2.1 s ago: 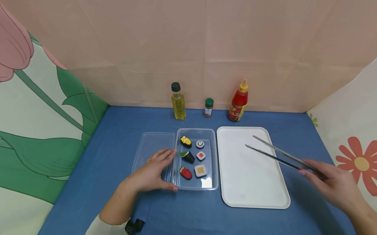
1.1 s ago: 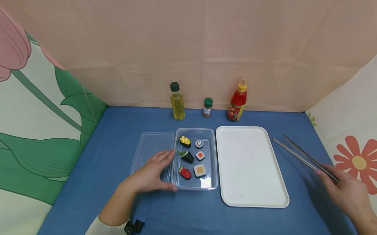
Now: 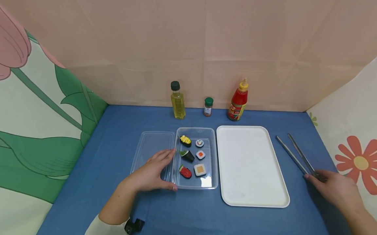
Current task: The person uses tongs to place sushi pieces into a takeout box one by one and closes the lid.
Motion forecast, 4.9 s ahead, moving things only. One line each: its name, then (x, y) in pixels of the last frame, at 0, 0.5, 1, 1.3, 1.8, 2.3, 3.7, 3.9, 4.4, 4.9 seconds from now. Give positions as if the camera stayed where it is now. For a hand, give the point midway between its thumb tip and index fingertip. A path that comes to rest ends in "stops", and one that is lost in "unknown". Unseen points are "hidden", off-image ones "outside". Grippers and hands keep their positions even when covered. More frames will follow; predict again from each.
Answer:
right hand: (310, 175) (310, 175) (306, 169) (297, 165) (279, 163) (259, 160) (207, 167) (199, 169) (174, 180) (154, 188)

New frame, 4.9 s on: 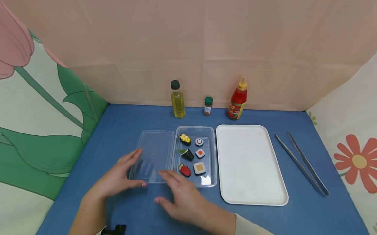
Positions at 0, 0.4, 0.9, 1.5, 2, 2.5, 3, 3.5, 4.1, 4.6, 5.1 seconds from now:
clear plastic lid: (153, 155) (153, 155) (153, 155) (151, 155) (146, 154) (146, 147) (149, 141) (165, 136) (182, 142) (181, 141) (188, 131)
left hand: (142, 166) (136, 169) (134, 172) (132, 173) (126, 168) (124, 163) (127, 156) (138, 150) (155, 142) (160, 144) (166, 140)
right hand: (153, 185) (146, 186) (145, 182) (148, 174) (146, 174) (149, 169) (163, 159) (184, 150) (206, 143) (211, 140) (215, 136)

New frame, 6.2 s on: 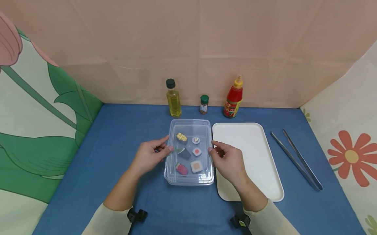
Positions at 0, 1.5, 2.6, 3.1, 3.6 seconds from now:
left hand: (169, 142) (172, 156) (172, 160) (172, 160) (158, 143)
right hand: (208, 146) (204, 160) (205, 161) (205, 162) (231, 150)

